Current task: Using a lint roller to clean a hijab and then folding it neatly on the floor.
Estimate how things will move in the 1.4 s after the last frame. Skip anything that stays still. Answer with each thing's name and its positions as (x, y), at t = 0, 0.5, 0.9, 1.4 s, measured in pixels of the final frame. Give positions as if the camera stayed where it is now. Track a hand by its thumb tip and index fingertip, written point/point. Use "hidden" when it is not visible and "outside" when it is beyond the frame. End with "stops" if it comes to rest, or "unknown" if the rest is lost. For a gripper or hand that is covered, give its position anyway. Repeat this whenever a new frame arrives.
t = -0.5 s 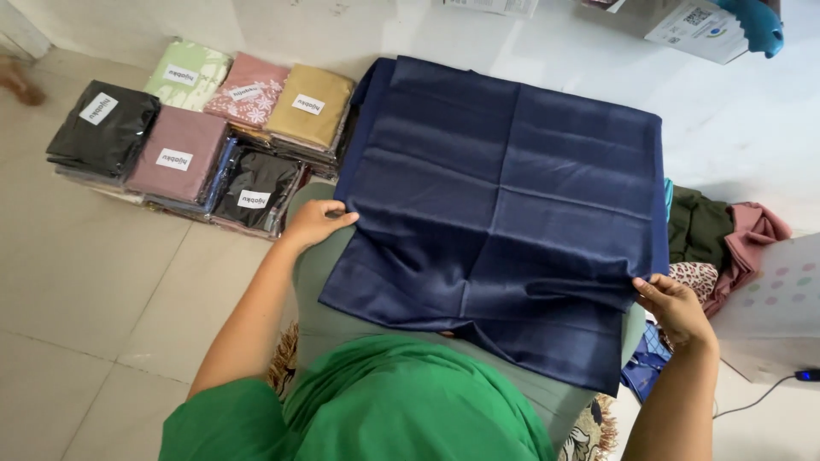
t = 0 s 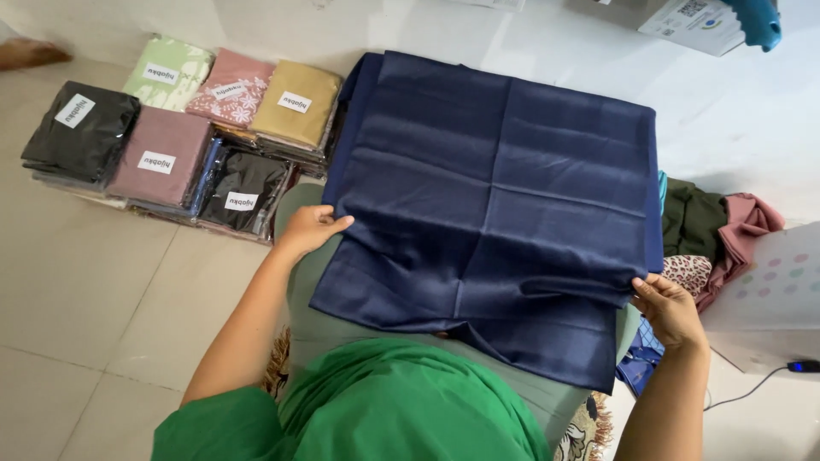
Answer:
navy blue satin hijab: (483, 222) (481, 224) (481, 223) (491, 166)
left hand: (348, 221)/(326, 232) (347, 226)/(336, 229) (335, 198)/(332, 197) (365, 30)/(358, 31)
right hand: (642, 283)/(636, 278) (640, 286)/(636, 283) (679, 274)/(678, 270) (708, 102)/(712, 99)

